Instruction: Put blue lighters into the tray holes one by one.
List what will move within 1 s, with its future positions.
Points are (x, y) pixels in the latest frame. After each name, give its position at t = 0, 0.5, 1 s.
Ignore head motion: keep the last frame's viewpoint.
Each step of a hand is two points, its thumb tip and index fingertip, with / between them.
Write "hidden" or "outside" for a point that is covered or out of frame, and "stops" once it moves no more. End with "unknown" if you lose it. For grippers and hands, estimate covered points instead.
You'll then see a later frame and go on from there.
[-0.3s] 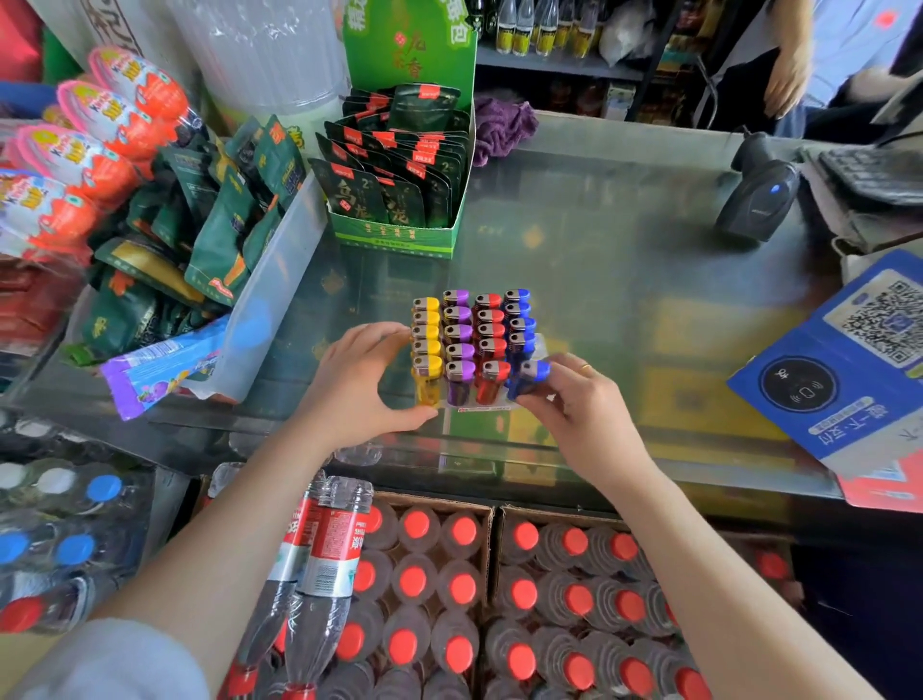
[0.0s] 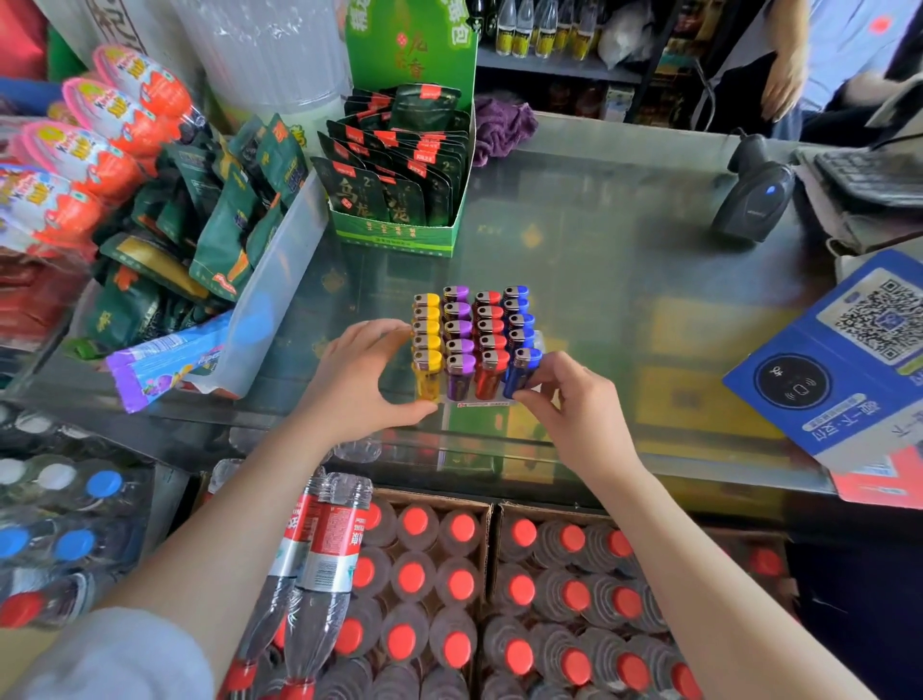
blue lighter: (519, 371) (507, 367) (433, 295)
clear tray of colorful lighters: (475, 349) (465, 341) (395, 272)
left hand: (436, 400)/(423, 331) (421, 382)/(408, 359) (352, 309)/(348, 305)
right hand: (519, 391)/(528, 378) (500, 393)/(529, 342) (431, 316)/(459, 290)

